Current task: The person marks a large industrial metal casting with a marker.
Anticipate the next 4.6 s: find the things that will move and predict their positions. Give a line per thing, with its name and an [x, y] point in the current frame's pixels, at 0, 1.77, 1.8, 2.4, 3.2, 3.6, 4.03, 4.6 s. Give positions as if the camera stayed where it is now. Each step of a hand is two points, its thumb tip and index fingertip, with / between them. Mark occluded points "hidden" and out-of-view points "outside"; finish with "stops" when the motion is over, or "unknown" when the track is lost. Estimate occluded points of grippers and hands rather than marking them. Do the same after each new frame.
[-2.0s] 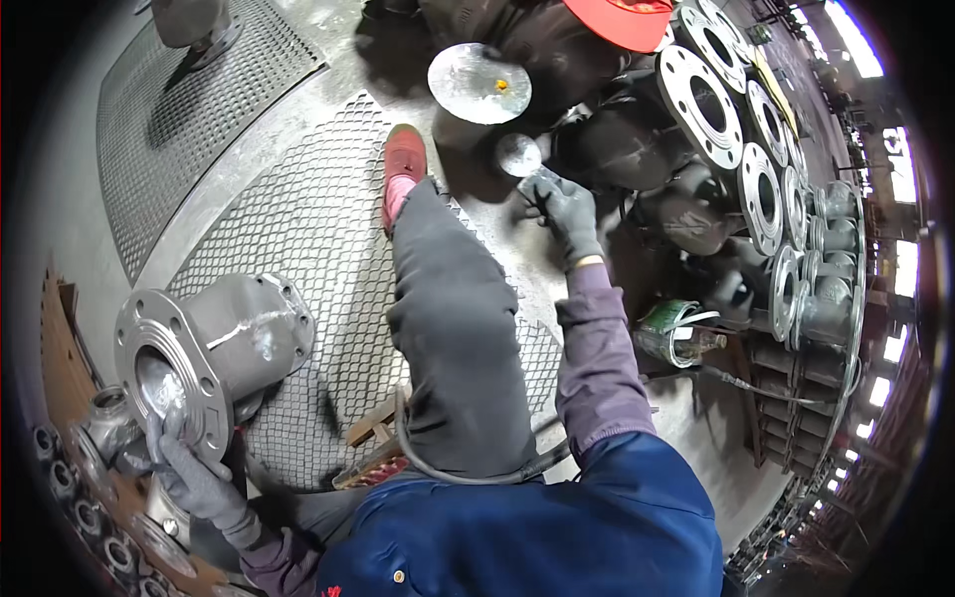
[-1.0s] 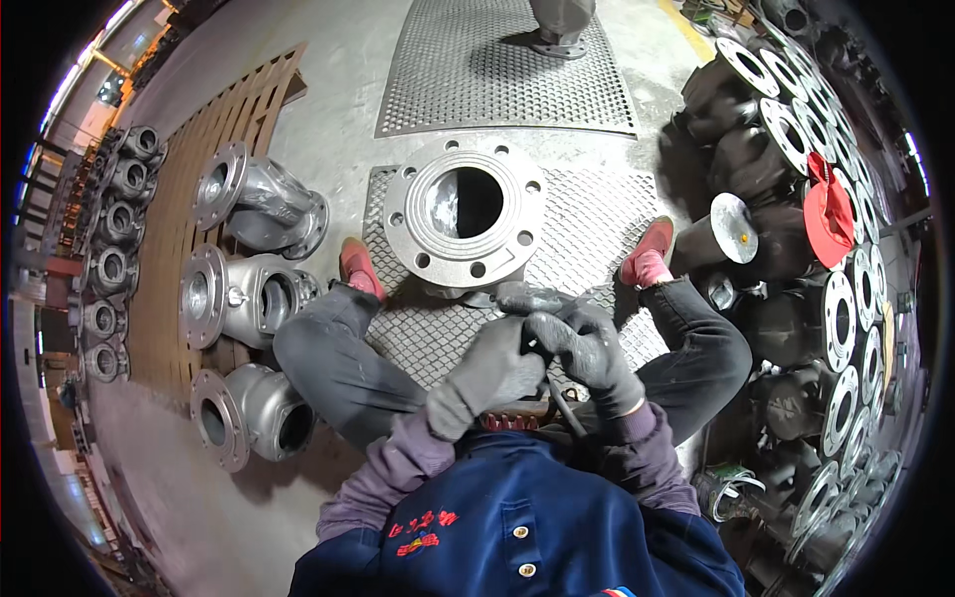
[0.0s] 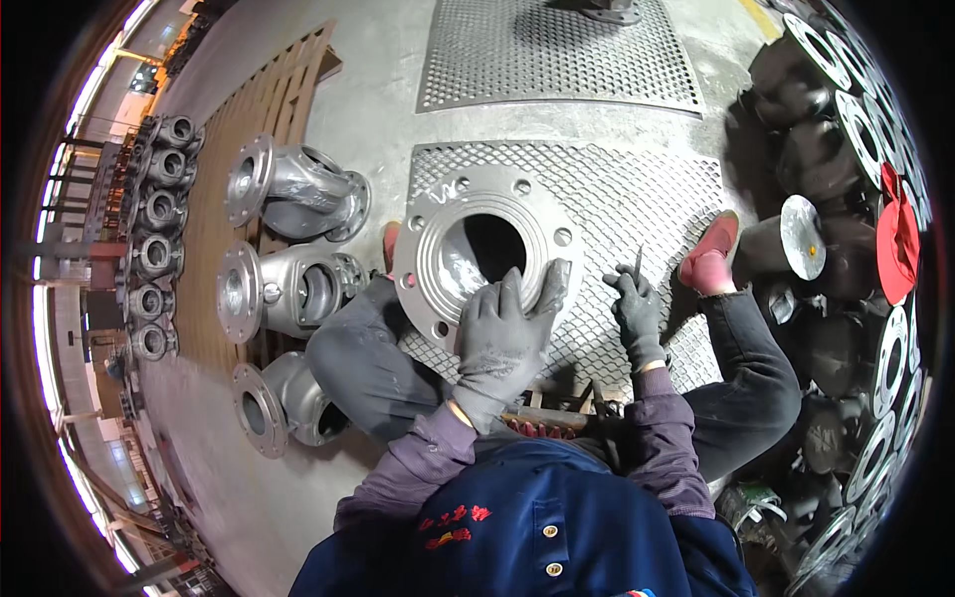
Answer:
large silver flanged valve casting: [485, 261] [461, 213] [460, 213] [457, 215] [450, 214] [452, 213] [451, 214] [444, 209]
thin metal putty spatula: [637, 272] [523, 223] [523, 224] [521, 237] [511, 214] [524, 216] [508, 217] [493, 200]
left hand: [536, 329]/[553, 266] [410, 148]/[403, 125] [408, 147]/[403, 127] [395, 148]/[393, 132] [393, 150]/[381, 129] [398, 152]/[383, 127] [392, 150]/[389, 133] [406, 153]/[395, 120]
right hand: [621, 276]/[616, 269] [518, 241]/[522, 212] [517, 238]/[520, 209] [511, 254]/[514, 212] [516, 245]/[516, 212] [516, 233]/[526, 210] [516, 242]/[516, 219] [501, 232]/[498, 200]

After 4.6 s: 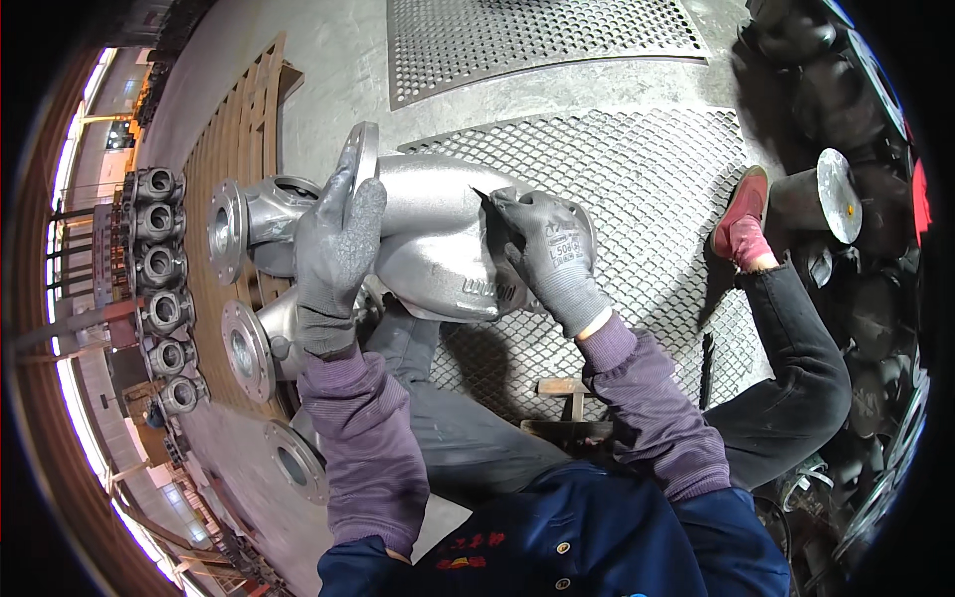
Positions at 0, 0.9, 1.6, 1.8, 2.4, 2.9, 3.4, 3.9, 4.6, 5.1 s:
large silver flanged valve casting: [440, 231] [438, 225] [425, 235] stops
thin metal putty spatula: [495, 206] [524, 186] [436, 219] [440, 228] [424, 231] [407, 228] [430, 239] [418, 222] [432, 219] [418, 229]
left hand: [377, 181]/[356, 140] [377, 192]/[361, 157] [377, 258]/[356, 223] [378, 258]/[358, 222] [368, 253]/[353, 225] [367, 247]/[355, 222] [368, 248]/[349, 219] [365, 249]/[353, 218] [361, 227]/[350, 188] [373, 244]/[358, 205]
right hand: [512, 241]/[501, 204] [520, 202]/[513, 172] [463, 238]/[431, 201] [473, 245]/[433, 204] [452, 258]/[437, 215] [430, 242]/[417, 195] [433, 224]/[453, 228] [422, 221]/[439, 223] [459, 244]/[450, 225] [443, 235]/[438, 219]

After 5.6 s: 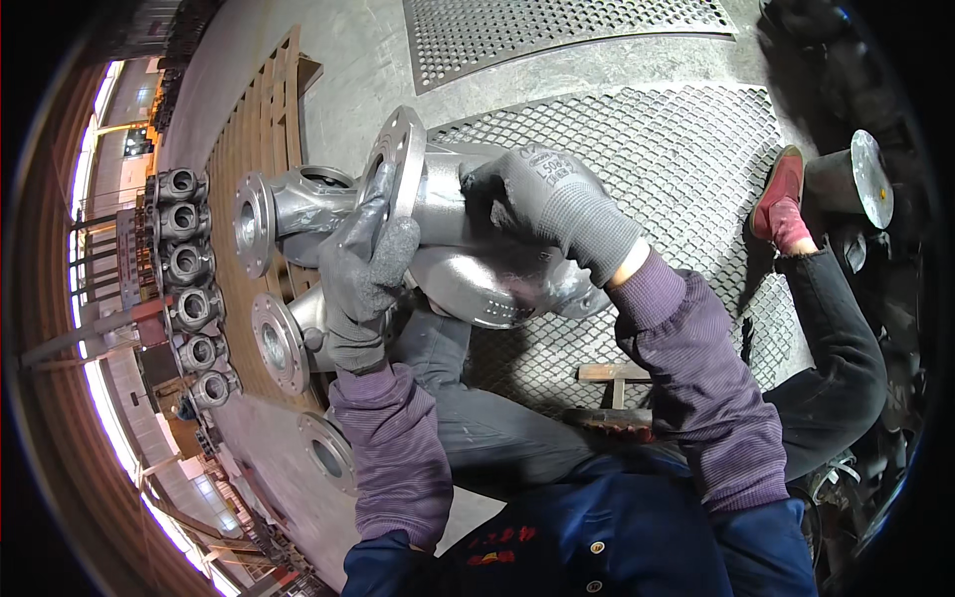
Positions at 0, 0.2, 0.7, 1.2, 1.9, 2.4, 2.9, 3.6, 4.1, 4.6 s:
large silver flanged valve casting: [466, 224] [467, 224] [463, 223] [474, 211] [493, 204] [497, 201] [498, 203] stops
thin metal putty spatula: [470, 188] [478, 179] [472, 214] [450, 201] [433, 257] [421, 223] [445, 266] [404, 236] [434, 265] [416, 238]
left hand: [401, 228]/[385, 195] [405, 232]/[389, 196] [398, 224]/[387, 190] [375, 183]/[392, 167] [369, 182]/[380, 166] [368, 182]/[373, 166] [375, 179]/[372, 157] [374, 196]/[378, 174] [379, 203]/[379, 172] [371, 202]/[374, 179]
right hand: [503, 202]/[486, 199] [504, 193]/[494, 189] [492, 216]/[484, 208] [476, 219]/[470, 217] [419, 217]/[382, 257] [420, 238]/[424, 224] [421, 239]/[413, 240] [399, 242]/[399, 244] [417, 217]/[386, 238] [418, 244]/[423, 241]

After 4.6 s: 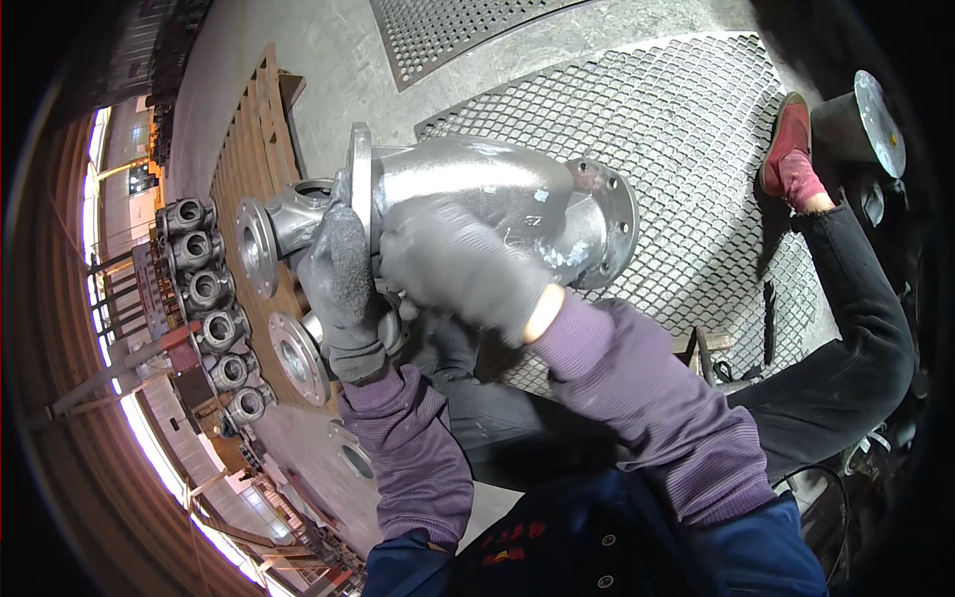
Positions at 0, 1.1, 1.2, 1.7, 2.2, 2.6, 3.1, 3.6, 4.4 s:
large silver flanged valve casting: [477, 203] [479, 203] [478, 204] [476, 202] [490, 201] [493, 166] [481, 169] [486, 194] [643, 203]
thin metal putty spatula: [400, 246] [414, 239] [408, 241] [435, 238] [754, 213] [697, 234] [690, 172] hidden hidden
left hand: [350, 218]/[352, 193] [358, 222]/[354, 191] [360, 222]/[356, 186] [360, 209]/[344, 175] [369, 130]/[368, 129] [374, 135]/[360, 102] [350, 162]/[335, 140] [359, 199]/[345, 168] [505, 196]/[502, 174]
right hand: [403, 252]/[408, 248] [399, 255]/[406, 264] [398, 256]/[406, 255] [440, 252]/[429, 255] [738, 191]/[728, 181] [688, 202]/[674, 198] [670, 174]/[659, 165] [609, 221]/[609, 181] [779, 183]/[773, 166]

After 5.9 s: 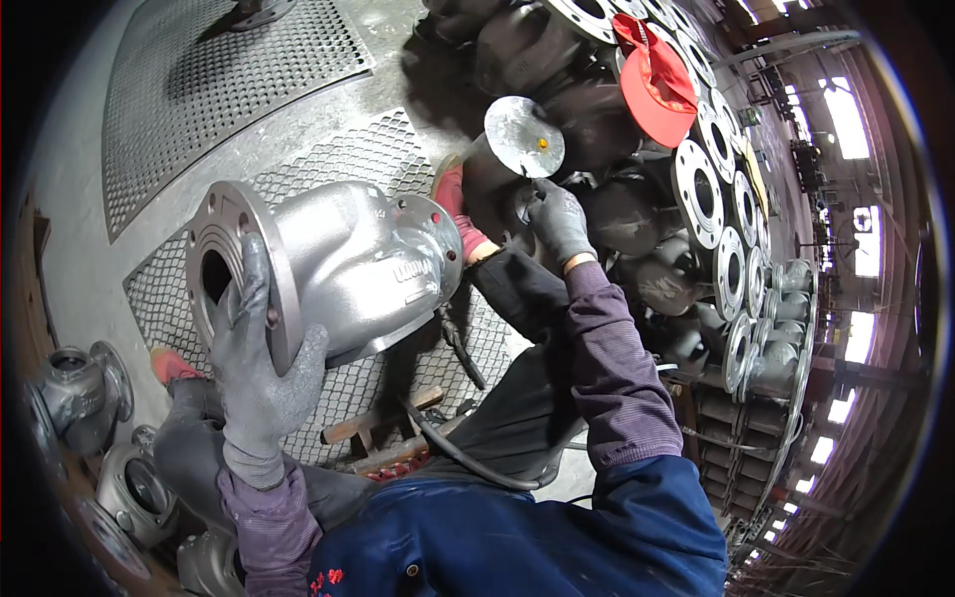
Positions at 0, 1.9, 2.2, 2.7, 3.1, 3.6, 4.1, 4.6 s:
large silver flanged valve casting: [336, 269] [321, 292] [321, 292] [326, 291] [324, 290] [319, 291] stops
thin metal putty spatula: [530, 191] [467, 242] [477, 261] [483, 263] [476, 237] [476, 258] stops
left hand: [306, 334]/[260, 245] [365, 378]/[332, 282] [362, 379]/[333, 287] [370, 384]/[334, 291] [358, 378]/[330, 288] [354, 371]/[321, 279] [339, 367]/[303, 268] [337, 369]/[301, 269]
right hand: [536, 198]/[534, 185] [478, 255]/[483, 250] [489, 268]/[487, 254] [507, 261]/[497, 249] [492, 247]/[489, 238] [498, 265]/[491, 259] [493, 267]/[497, 269] [493, 266]/[499, 261]

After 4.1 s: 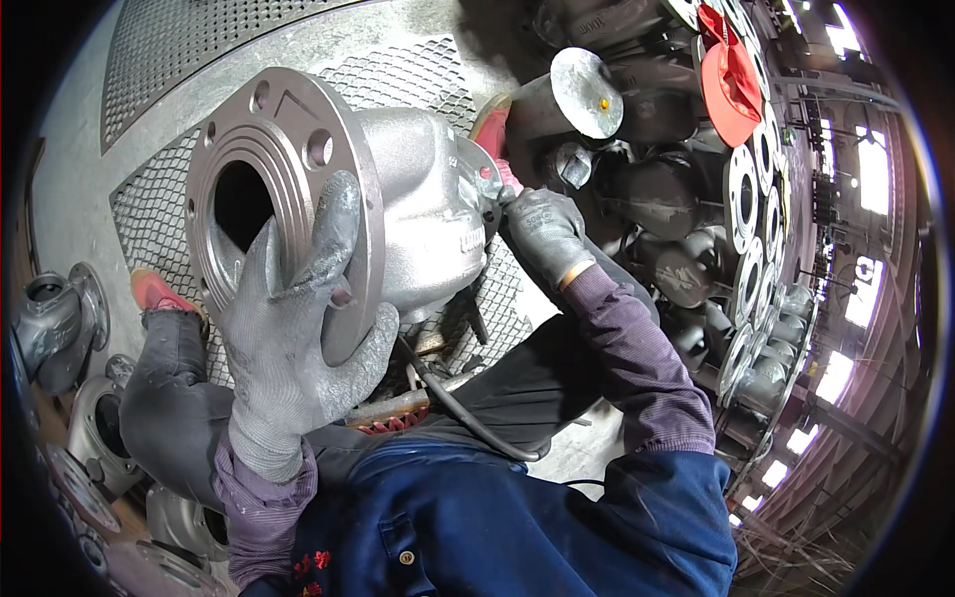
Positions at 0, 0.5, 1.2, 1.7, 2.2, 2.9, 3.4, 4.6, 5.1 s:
large silver flanged valve casting: [352, 212] [350, 211] [349, 212] [352, 211] [377, 208] [389, 210] [386, 210] [386, 209] [306, 223]
thin metal putty spatula: [504, 210] [504, 203] [509, 210] [510, 188] [551, 165] [493, 215] [494, 210] [553, 169] [485, 155]
left hand: [362, 314]/[344, 181] [361, 317]/[341, 183] [371, 314]/[342, 181] [374, 314]/[346, 182] [351, 304]/[320, 173] [356, 296]/[336, 163] [362, 299]/[342, 181] [342, 250]/[288, 124] [167, 261]/[170, 226]
right hand: [525, 219]/[527, 221] [524, 218]/[529, 214] [531, 220]/[534, 220] [511, 202]/[524, 194] [569, 198]/[555, 166] [511, 234]/[511, 237] [506, 210]/[507, 207] [535, 180]/[536, 170] [470, 174]/[474, 153]

